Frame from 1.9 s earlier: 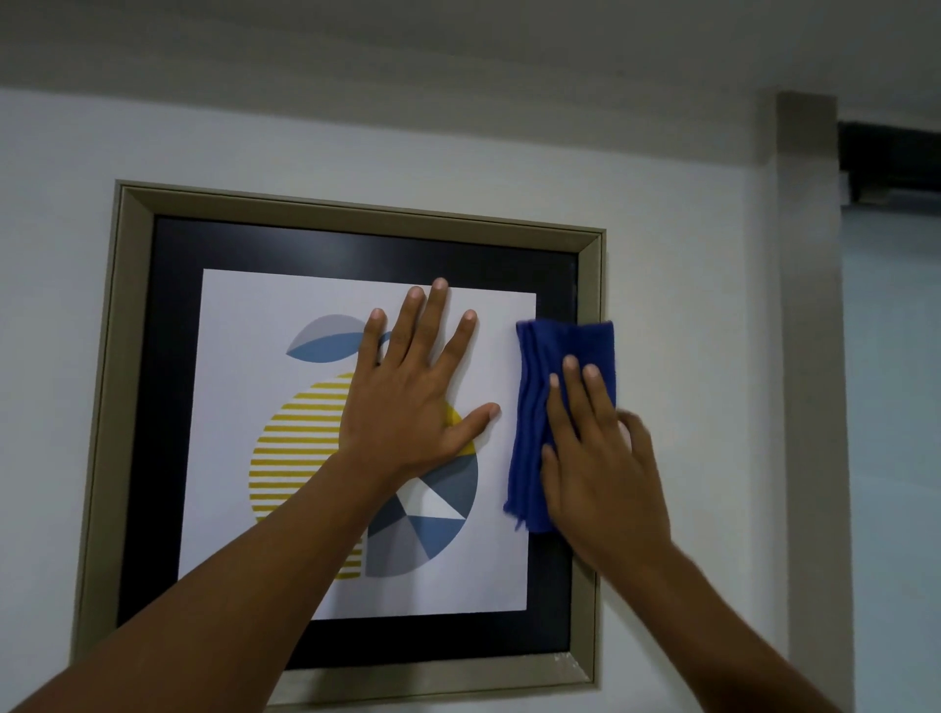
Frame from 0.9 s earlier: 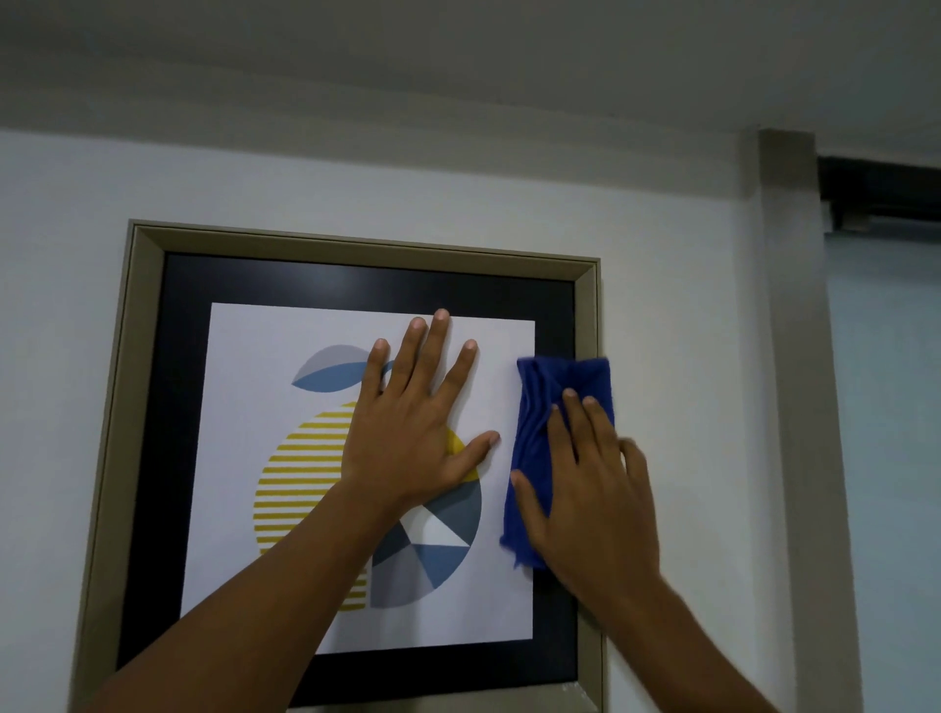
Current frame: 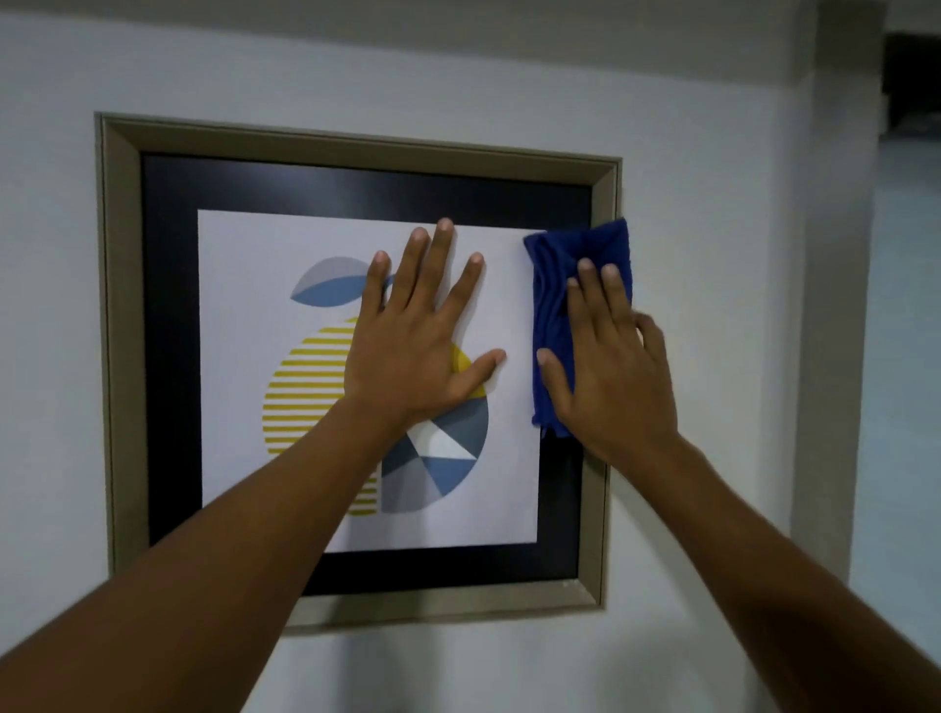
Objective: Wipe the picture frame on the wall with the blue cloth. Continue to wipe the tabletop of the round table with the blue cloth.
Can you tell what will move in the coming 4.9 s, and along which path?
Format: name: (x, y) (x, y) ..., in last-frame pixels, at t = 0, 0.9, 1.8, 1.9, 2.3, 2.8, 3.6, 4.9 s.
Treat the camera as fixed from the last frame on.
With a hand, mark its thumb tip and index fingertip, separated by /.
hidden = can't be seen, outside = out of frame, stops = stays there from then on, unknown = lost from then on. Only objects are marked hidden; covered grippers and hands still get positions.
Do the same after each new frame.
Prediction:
blue cloth: (578, 323) (580, 531) (586, 510) (587, 460) (587, 335) (584, 505) (580, 252) outside
left hand: (497, 346)/(469, 250) (500, 370)/(467, 277) (504, 376)/(471, 280) (501, 377)/(470, 281) (501, 381)/(472, 284) (498, 381)/(472, 284) (503, 381)/(477, 285) outside
right hand: (547, 360)/(584, 295) (560, 554)/(580, 491) (573, 552)/(581, 468) (573, 504)/(582, 425) (563, 378)/(584, 300) (571, 531)/(585, 464) (559, 292)/(579, 219) outside

